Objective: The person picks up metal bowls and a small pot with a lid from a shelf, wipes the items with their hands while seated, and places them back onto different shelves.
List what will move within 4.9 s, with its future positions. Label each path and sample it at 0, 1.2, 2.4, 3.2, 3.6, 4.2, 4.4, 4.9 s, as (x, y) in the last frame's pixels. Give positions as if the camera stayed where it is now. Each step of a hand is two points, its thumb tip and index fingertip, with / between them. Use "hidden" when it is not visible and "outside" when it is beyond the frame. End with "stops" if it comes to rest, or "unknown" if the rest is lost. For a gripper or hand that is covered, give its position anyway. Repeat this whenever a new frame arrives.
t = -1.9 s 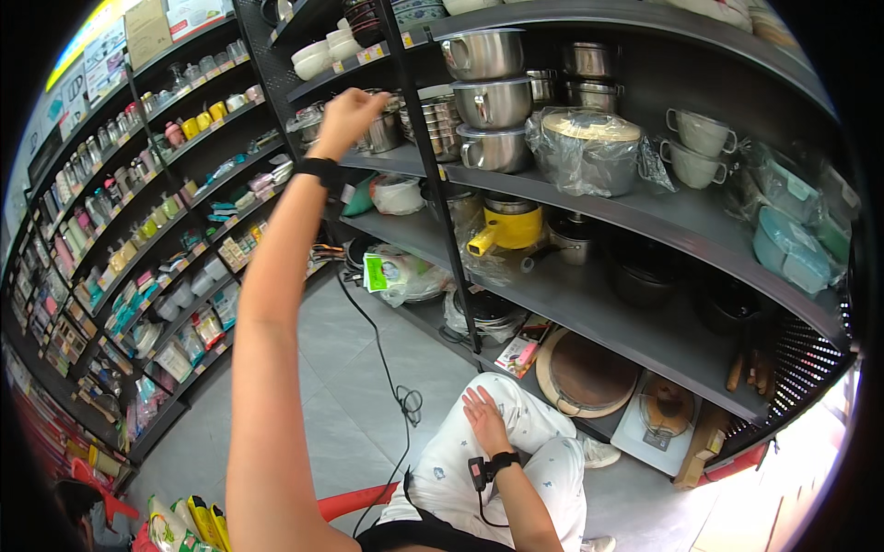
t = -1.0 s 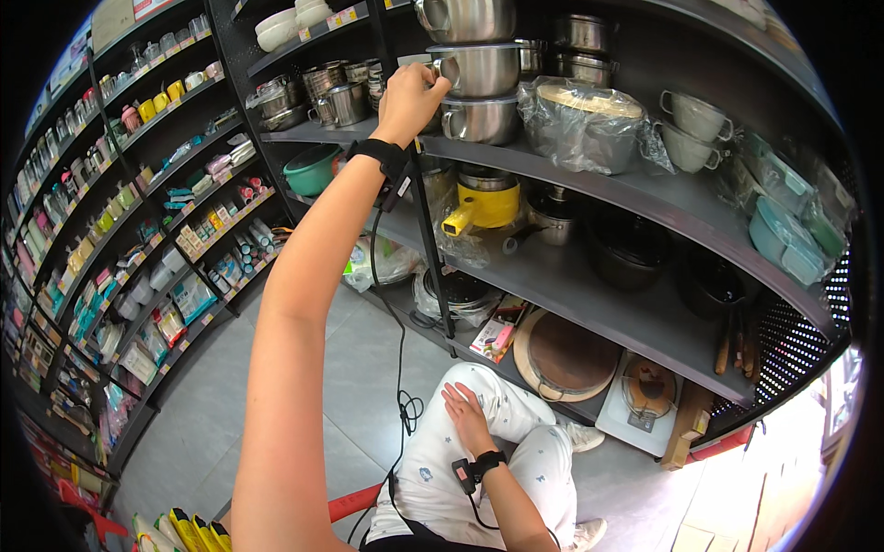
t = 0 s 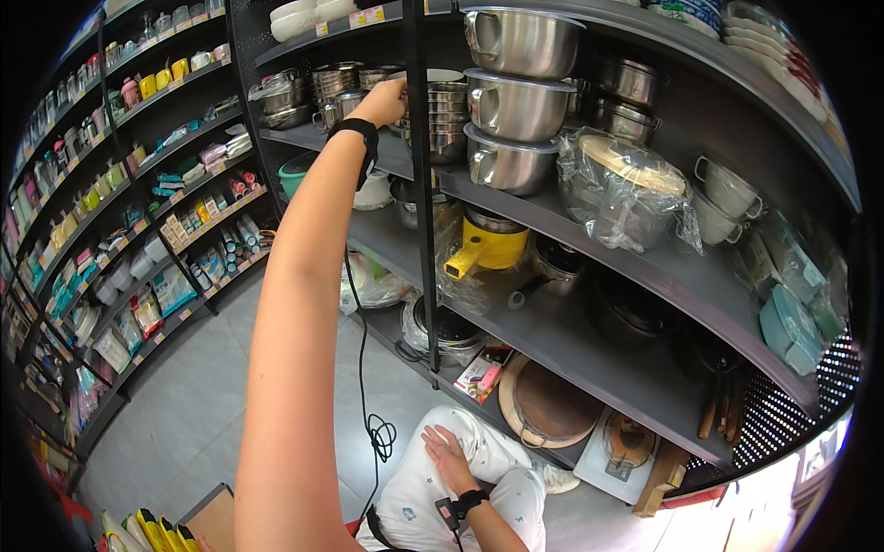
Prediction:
stainless steel bowl: (437, 94) (349, 367) (388, 437) (432, 478) (451, 513) (484, 524) (496, 541) (469, 546)
left hand: (414, 100)/(417, 90) (322, 420)/(333, 417) (282, 460)/(288, 446) (413, 437)/(430, 439) (458, 501)/(465, 495) (444, 496)/(450, 493) (484, 509)/(490, 504) outside
right hand: (437, 445)/(436, 429) (457, 423)/(432, 423) (412, 458)/(400, 455) (480, 477)/(498, 462) (516, 467)/(533, 449) (530, 531)/(532, 528) (528, 548)/(541, 539) (467, 529)/(472, 498)

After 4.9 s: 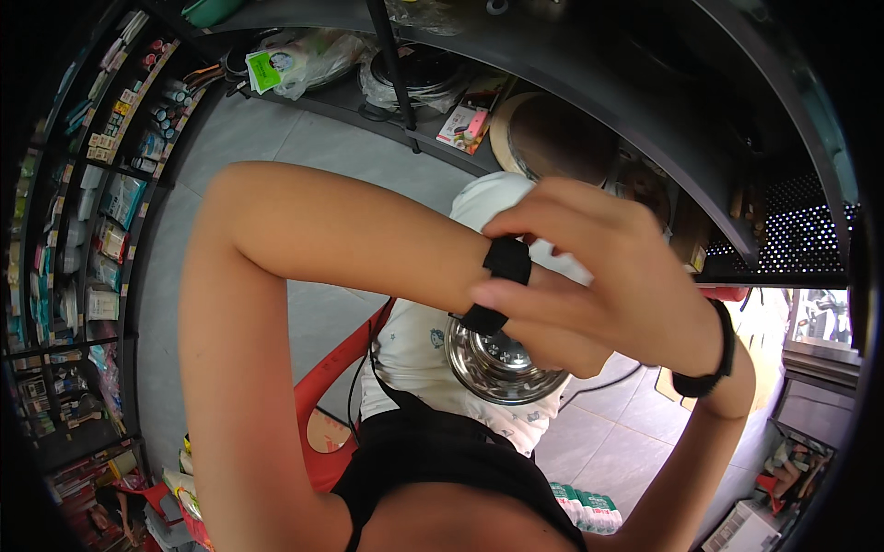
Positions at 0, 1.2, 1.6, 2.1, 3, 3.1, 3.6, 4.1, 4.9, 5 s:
left hand: (539, 347)/(542, 341) (557, 367)/(552, 353) (550, 367)/(555, 362) (546, 384)/(544, 378) (716, 88)/(722, 104) (703, 49)/(709, 66) outside (619, 296)/(646, 280) (609, 281)/(624, 251) (610, 288)/(624, 260)
right hand: (500, 298)/(497, 239) (494, 215)/(495, 213) (472, 235)/(470, 253) (482, 258)/(476, 233) (511, 246)/(509, 162) (505, 219)/(498, 152) (491, 219)/(497, 185) (546, 203)/(563, 191) (673, 110)/(661, 98) (685, 120)/(679, 109)

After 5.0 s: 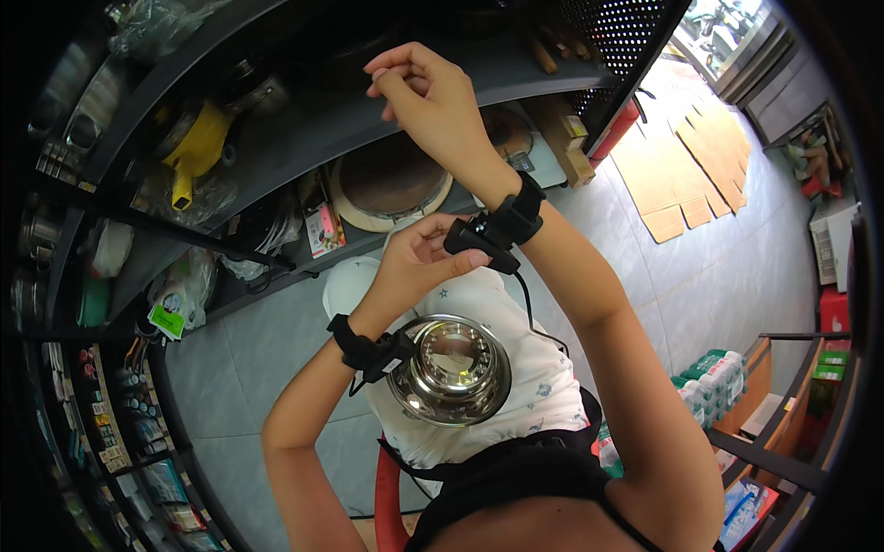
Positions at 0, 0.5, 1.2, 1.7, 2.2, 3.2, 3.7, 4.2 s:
stainless steel bowl: (449, 370) (449, 370) (336, 345) (293, 456) (290, 462) stops
left hand: (478, 261)/(475, 223) (429, 272)/(420, 230) (271, 522)/(278, 518) (295, 470)/(276, 469) (301, 466)/(257, 474) (296, 468)/(264, 471) (282, 475)/(270, 468) (278, 480)/(261, 460)
right hand: (376, 81)/(369, 78) (327, 152)/(319, 152) (335, 304)/(341, 304) (307, 399)/(323, 405) (296, 406)/(326, 417) (291, 407)/(329, 423) (294, 408)/(330, 422) (303, 408)/(324, 415)

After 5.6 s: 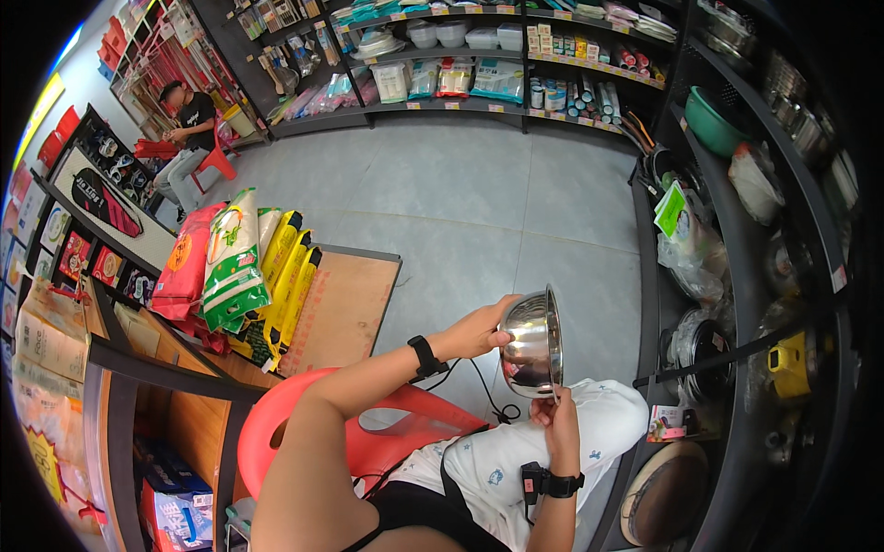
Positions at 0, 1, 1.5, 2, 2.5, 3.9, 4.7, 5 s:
left hand: (506, 337)/(526, 299) (510, 331)/(522, 306) (508, 331)/(521, 305) (508, 329)/(520, 306) (509, 328)/(520, 306) (520, 365)/(531, 296) (522, 340)/(523, 302) (522, 340)/(524, 303)

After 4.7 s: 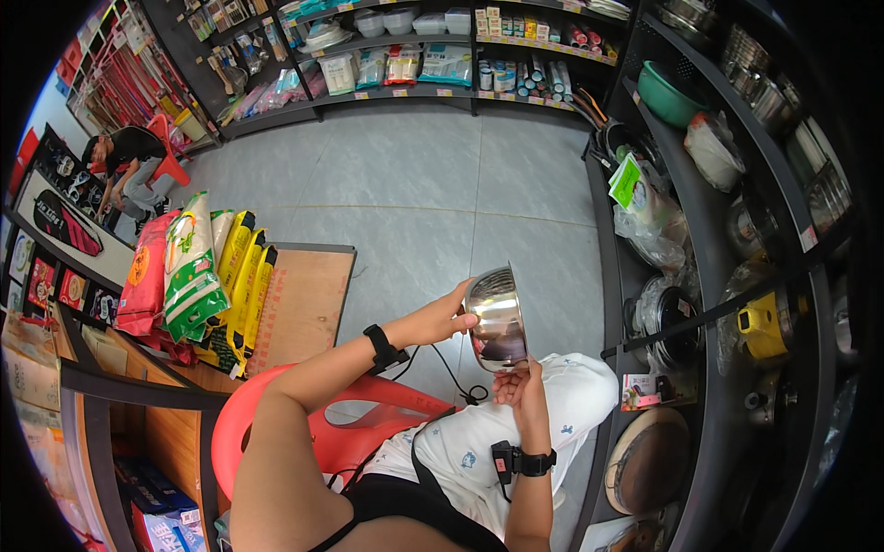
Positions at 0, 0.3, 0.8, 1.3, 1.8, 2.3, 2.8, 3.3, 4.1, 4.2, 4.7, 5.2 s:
stainless steel bowl: (496, 317) (496, 317) (495, 316) (497, 317) (502, 317) (509, 318) (515, 314) (542, 246) hidden hidden hidden hidden
left hand: (481, 319)/(480, 280) (481, 318)/(481, 282) (479, 317)/(480, 282) (480, 318)/(482, 283) (486, 320)/(483, 284) (487, 326)/(482, 282) (493, 334)/(504, 262) (544, 258)/(527, 236) outside (746, 32)/(736, 18) unknown

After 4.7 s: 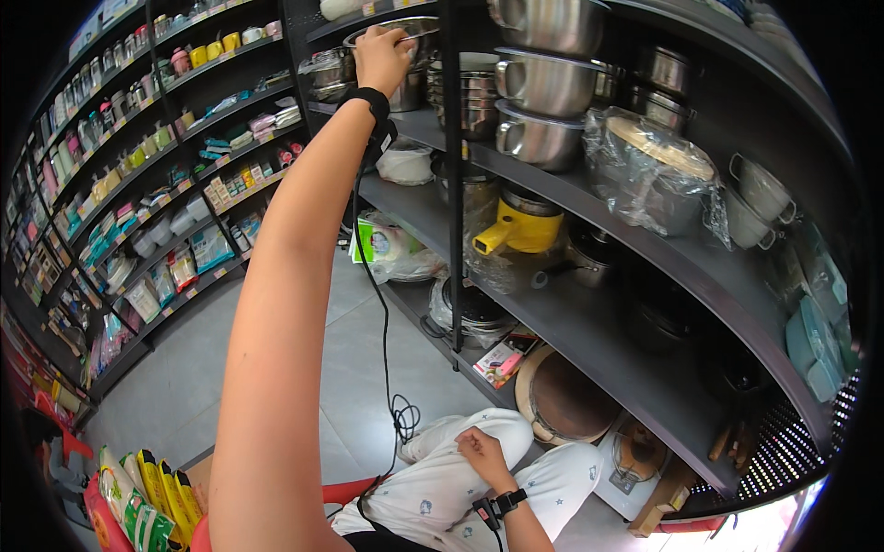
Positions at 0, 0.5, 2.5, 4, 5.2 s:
stainless steel bowl: (401, 43) (458, 55) (458, 74) hidden hidden
small steel saucepan with glass lid and black handle: (587, 258) (587, 258) (587, 258) (538, 304) outside
left hand: (405, 42)/(400, 37) (446, 54)/(437, 45) (406, 89)/(418, 73) (478, 358)/(473, 354) (337, 502)/(354, 497)
right hand: (461, 442)/(459, 441) (474, 436)/(474, 439) (470, 436)/(469, 437) (515, 422)/(504, 422) outside/(497, 550)

